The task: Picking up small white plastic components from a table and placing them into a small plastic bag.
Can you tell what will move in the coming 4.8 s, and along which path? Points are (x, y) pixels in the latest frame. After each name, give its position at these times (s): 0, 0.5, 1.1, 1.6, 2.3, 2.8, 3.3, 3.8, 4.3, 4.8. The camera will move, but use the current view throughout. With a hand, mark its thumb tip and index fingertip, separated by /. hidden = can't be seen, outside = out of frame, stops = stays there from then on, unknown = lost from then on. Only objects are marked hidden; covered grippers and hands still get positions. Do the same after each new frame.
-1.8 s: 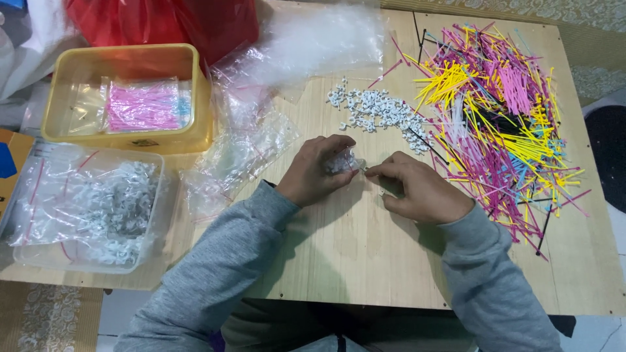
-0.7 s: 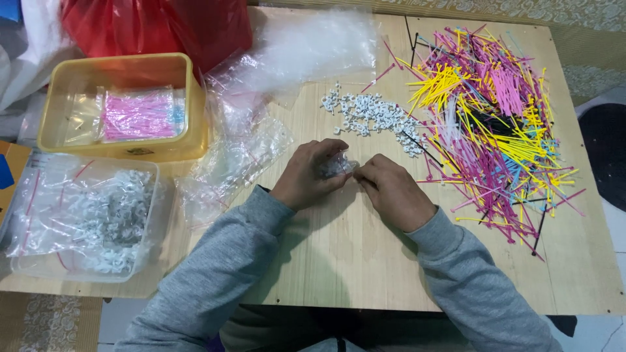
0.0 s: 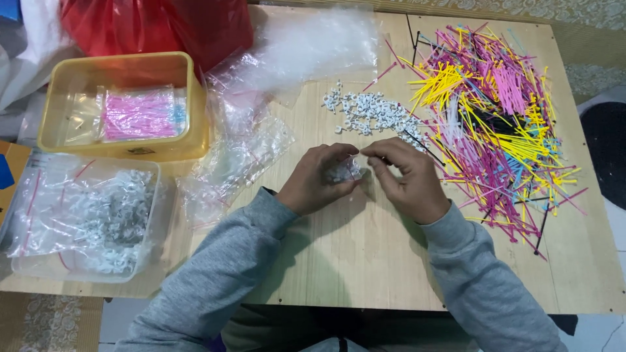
small clear plastic bag of white clips: (345, 170) (352, 169) (346, 174) (346, 186) (51, 242) (70, 254) hidden hidden hidden hidden
left hand: (358, 184)/(358, 149) (365, 176)/(365, 142) (331, 162)/(335, 140) (333, 171)/(338, 165) outside outside (261, 174)/(258, 155) (339, 112)/(349, 89) (349, 132)/(356, 102) (349, 136)/(358, 111)
right hand: (371, 158)/(362, 152) (355, 184)/(342, 144) (357, 174)/(357, 162) (357, 185)/(354, 181) (66, 229)/(59, 220) (95, 232)/(94, 219) (320, 157)/(319, 146) (407, 131)/(406, 119) (363, 124)/(364, 97) (365, 132)/(369, 107)

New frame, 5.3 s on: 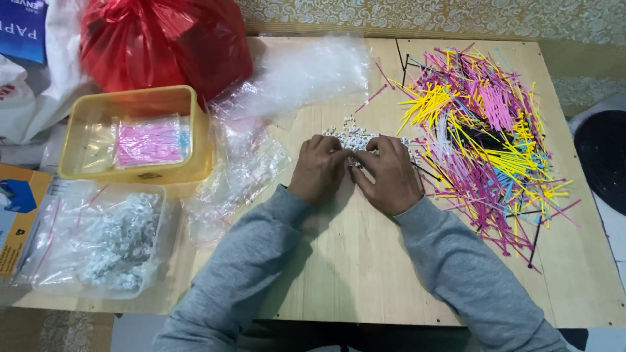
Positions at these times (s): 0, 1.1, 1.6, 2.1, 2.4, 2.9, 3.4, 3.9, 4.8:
left hand: (341, 159)/(350, 155) (329, 184)/(333, 164) (334, 201)/(341, 176) (338, 201)/(348, 184) (332, 197)/(349, 182) (332, 196)/(344, 183) (330, 195)/(342, 185) (333, 201)/(344, 195) (328, 157)/(333, 148)
right hand: (352, 169)/(354, 156) (357, 172)/(356, 164) (360, 180)/(362, 175) (357, 184)/(352, 178) (357, 186)/(350, 180) (360, 179)/(355, 173) (360, 186)/(366, 182) (362, 181)/(364, 178) (349, 154)/(346, 144)

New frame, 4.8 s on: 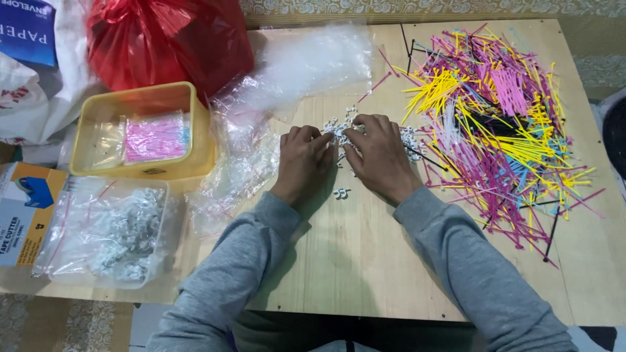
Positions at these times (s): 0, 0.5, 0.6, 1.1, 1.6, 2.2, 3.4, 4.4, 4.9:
small bunch of white plastic clips: (341, 193) (341, 193) (341, 193) (341, 193) (341, 193) (326, 194) (337, 193) (345, 195) (345, 195)
left hand: (327, 148)/(332, 139) (331, 150)/(335, 143) (330, 151)/(334, 143) (324, 159)/(324, 161) (316, 157)/(314, 153) (317, 146)/(321, 137) (327, 188)/(335, 187) (339, 168)/(345, 156) (463, 216)/(485, 143)
right hand: (348, 144)/(345, 134) (344, 138)/(341, 133) (344, 138)/(341, 133) (340, 147)/(334, 142) (328, 155)/(324, 151) (320, 185)/(327, 184) (339, 200)/(339, 191) (355, 169)/(358, 167) (356, 166)/(359, 164)

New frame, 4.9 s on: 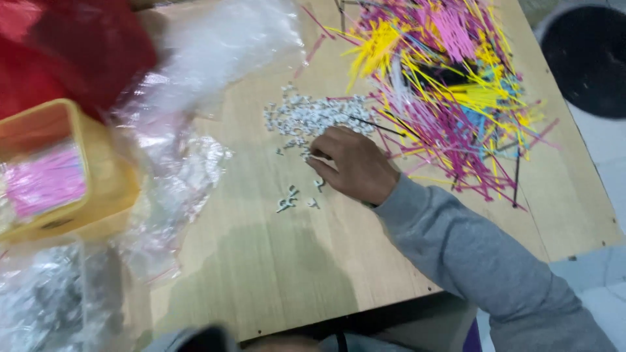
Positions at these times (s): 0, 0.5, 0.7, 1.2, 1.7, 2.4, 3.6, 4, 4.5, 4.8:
small bunch of white plastic clips: (295, 198) (295, 198) (295, 198) (295, 198) (295, 198) (295, 198) (295, 198) (295, 198) (318, 192) (316, 187)
right hand: (311, 158)/(314, 155) (314, 158)/(316, 153) (327, 144)/(328, 133) (326, 130)/(322, 117) (333, 122)/(327, 116) (337, 124)/(328, 114) (320, 168)/(306, 166) (320, 179)/(311, 172) (320, 177)/(309, 166) (317, 171)/(309, 159)

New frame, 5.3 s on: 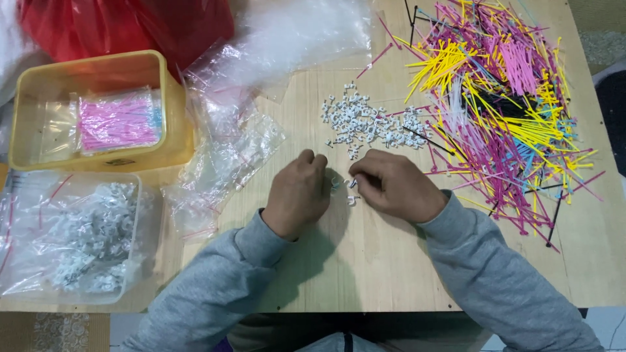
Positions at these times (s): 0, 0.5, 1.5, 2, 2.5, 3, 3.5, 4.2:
left hand: (322, 181)/(321, 173) (338, 175)/(344, 167) (337, 166)/(343, 152) (350, 160)/(351, 146) (342, 175)/(350, 171) (332, 137)/(343, 130) (332, 131)/(336, 128) (332, 151)/(338, 145)
right hand: (356, 177)/(349, 172) (370, 141)/(371, 125) (376, 128)/(368, 125) (356, 153)/(345, 148) (371, 136)/(366, 132) (355, 155)/(354, 147) (351, 130)/(354, 121) (354, 132)/(354, 126)

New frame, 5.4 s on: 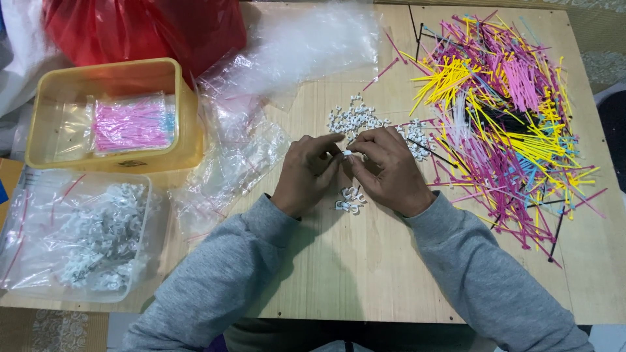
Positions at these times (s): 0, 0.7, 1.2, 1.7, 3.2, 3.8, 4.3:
left hand: (337, 160)/(343, 138) (342, 166)/(348, 159) (343, 176)/(350, 167) (336, 157)/(341, 149) (334, 157)/(340, 151) stops
right hand: (351, 155)/(349, 149) (369, 139)/(366, 130) (370, 139)/(370, 124) (359, 134)/(355, 124) (368, 128)/(365, 124) (367, 133)/(364, 130) (365, 137)/(364, 135)

